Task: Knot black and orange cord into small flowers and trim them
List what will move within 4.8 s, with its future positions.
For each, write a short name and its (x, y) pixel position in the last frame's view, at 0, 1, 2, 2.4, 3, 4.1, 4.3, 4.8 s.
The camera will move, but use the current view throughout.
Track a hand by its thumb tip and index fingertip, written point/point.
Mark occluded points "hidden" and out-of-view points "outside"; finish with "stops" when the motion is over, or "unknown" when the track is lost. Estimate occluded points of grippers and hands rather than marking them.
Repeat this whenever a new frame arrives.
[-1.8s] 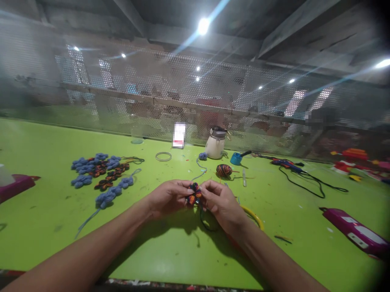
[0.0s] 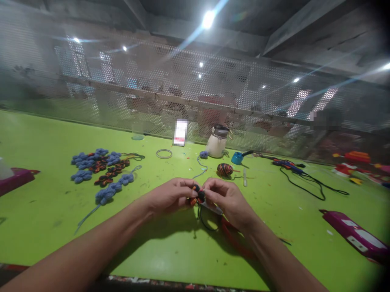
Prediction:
left hand: (200, 196)/(203, 194) (201, 188)/(198, 187) (196, 199)/(196, 200) (194, 195)/(195, 194) (195, 194)/(194, 193) (197, 198)/(200, 193) (195, 194)/(199, 187) (196, 191)/(199, 181)
right hand: (205, 192)/(206, 196) (206, 188)/(205, 187) (200, 191)/(201, 200) (199, 193)/(195, 197) (200, 196)/(197, 199) (203, 190)/(199, 192) (205, 186)/(200, 185) (201, 189)/(203, 194)

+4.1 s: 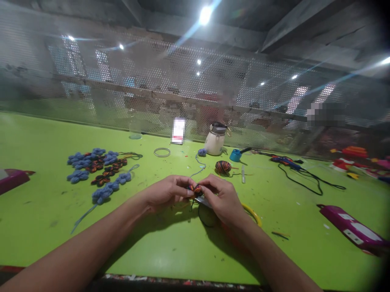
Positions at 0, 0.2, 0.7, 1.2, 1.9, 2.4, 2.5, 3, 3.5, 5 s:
black and orange cord flower: (197, 191) (193, 188) (194, 192) (193, 190) (188, 192) (190, 191) (189, 193) (190, 198) (196, 189) (198, 188)
left hand: (194, 196)/(197, 190) (192, 191)/(196, 185) (193, 188)/(196, 178) (194, 194)/(198, 177) (189, 191)/(195, 176) (190, 191)/(196, 178) (189, 192)/(195, 181) (189, 195)/(193, 190) (193, 187)/(194, 179) (194, 179)/(200, 176)
right hand: (201, 187)/(196, 189) (202, 184)/(197, 182) (198, 186)/(200, 191) (198, 188)/(198, 194) (192, 192)/(195, 197) (193, 193)/(193, 192) (194, 195)/(193, 193) (196, 203)/(196, 202) (205, 189)/(205, 189) (204, 181)/(204, 186)

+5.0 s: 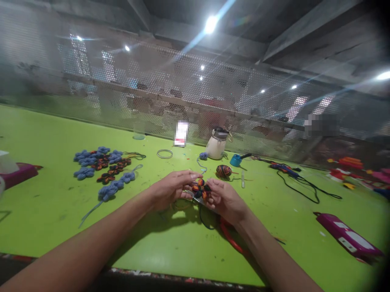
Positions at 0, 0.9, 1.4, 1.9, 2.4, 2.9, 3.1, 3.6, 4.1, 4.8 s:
black and orange cord flower: (201, 190) (203, 192) (206, 192) (201, 193) (199, 194) (202, 202) (204, 201) (199, 184) (198, 186) (205, 180)
left hand: (199, 180)/(204, 178) (199, 198)/(204, 176) (199, 185)/(203, 177) (196, 192)/(201, 178) (196, 193)/(202, 177) (203, 200)/(207, 180) (203, 200)/(207, 182) (197, 178)/(197, 168) (196, 185)/(196, 188) (189, 179)/(191, 170)
right hand: (208, 183)/(207, 188) (206, 183)/(205, 189) (207, 182)/(206, 187) (205, 182)/(204, 191) (207, 181)/(203, 191) (202, 189)/(204, 193) (203, 184)/(204, 191) (202, 184)/(200, 185) (206, 184)/(203, 187) (210, 178)/(207, 180)

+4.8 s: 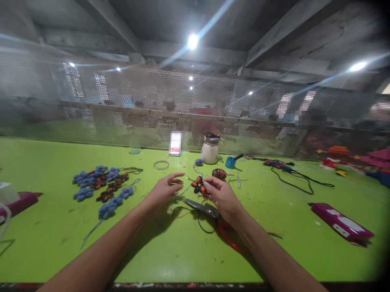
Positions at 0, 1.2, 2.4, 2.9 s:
black and orange cord flower: (199, 186) (194, 195) (190, 196) (189, 194)
left hand: (184, 186)/(186, 178) (194, 189)/(196, 195) (193, 194)/(192, 195) (190, 188)/(192, 193)
right hand: (203, 184)/(201, 185) (202, 187)/(202, 193) (194, 194)/(194, 201) (196, 190)/(195, 196)

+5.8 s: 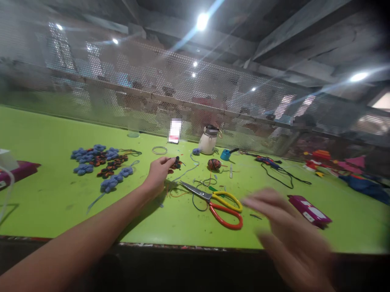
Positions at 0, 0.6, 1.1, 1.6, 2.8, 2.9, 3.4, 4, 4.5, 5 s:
black and orange cord flower: (175, 165) (180, 168) (184, 173) (186, 173) (197, 179) (196, 179) (195, 179) (195, 181) (194, 177) (194, 177)
scissors with red and yellow handles: (214, 201) (210, 205) (201, 208) stops
green-handled crochet hook: (212, 188) (212, 188) (211, 188) hidden (205, 169) (205, 169) (206, 173) (207, 168) (204, 173) (209, 168)
left hand: (177, 158)/(178, 161) (183, 162)/(183, 166) (188, 166)/(190, 170) (188, 165)/(190, 170) (196, 178)/(196, 176) (196, 178)/(196, 176) (197, 178)/(196, 175) (196, 179)/(198, 177) (193, 176)/(196, 173) (194, 175)/(197, 172)
right hand: (242, 224)/(236, 216) (227, 197)/(229, 200) (220, 191)/(215, 192) unknown

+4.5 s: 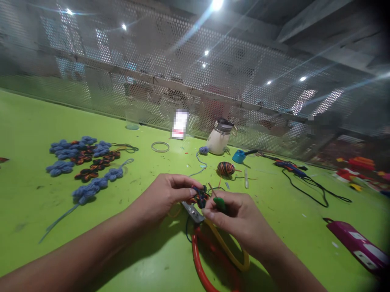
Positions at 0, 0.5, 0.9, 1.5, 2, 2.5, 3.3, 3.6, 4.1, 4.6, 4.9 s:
green-handled crochet hook: (220, 203) (228, 190) (223, 182) (220, 198) (219, 201) (217, 204) (217, 201) (217, 201) (218, 202) (224, 203) (225, 205)
left hand: (200, 195)/(204, 189) (202, 194)/(205, 188) (204, 198)/(207, 187) (203, 196)/(205, 185) (200, 188)/(203, 186) (201, 189)/(202, 186) (202, 190)/(200, 195) (202, 190)/(201, 194) (202, 192)/(199, 194) (202, 196)/(203, 199) (203, 197)/(204, 198)
right hand: (204, 212)/(211, 222) (214, 195)/(218, 203) (224, 190)/(216, 182) (233, 204)/(214, 198) (231, 208)/(213, 202) (224, 212)/(211, 203) (221, 217)/(212, 200) (226, 214)/(214, 199) (226, 210)/(215, 204) (230, 207)/(215, 202) (227, 209)/(217, 204)

